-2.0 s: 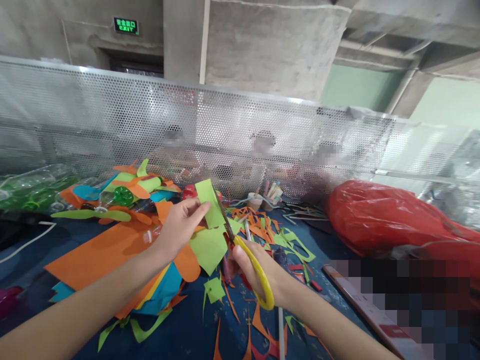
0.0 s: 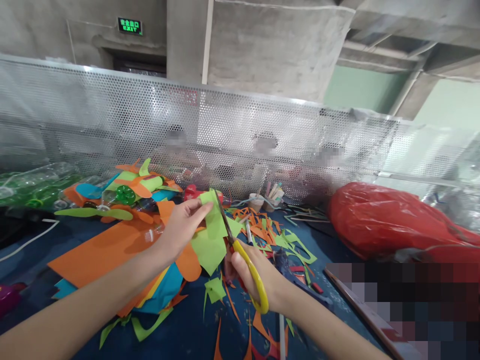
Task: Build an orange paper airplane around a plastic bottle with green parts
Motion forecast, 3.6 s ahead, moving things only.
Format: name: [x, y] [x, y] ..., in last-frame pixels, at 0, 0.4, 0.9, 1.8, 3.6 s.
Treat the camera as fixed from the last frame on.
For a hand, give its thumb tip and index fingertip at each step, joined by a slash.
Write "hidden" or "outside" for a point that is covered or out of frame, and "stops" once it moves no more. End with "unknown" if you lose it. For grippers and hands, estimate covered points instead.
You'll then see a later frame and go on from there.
yellow-handled scissors: [239, 252] [239, 251] [240, 251] [249, 245] [242, 272]
small light green paper piece: [212, 212] [214, 213] [213, 213] [209, 210] [229, 228]
plastic bottle airplane wrapped in orange paper: [181, 250] [181, 250] [181, 250] [181, 250] [183, 235]
left hand: [214, 202]/[212, 216] [217, 206]/[214, 216] [217, 209]/[211, 220] [215, 211]/[216, 214] [174, 216]/[164, 208]
right hand: [227, 251]/[231, 276] [229, 248]/[232, 274] [228, 248]/[234, 270] [246, 246]/[252, 255] [243, 227]/[244, 226]

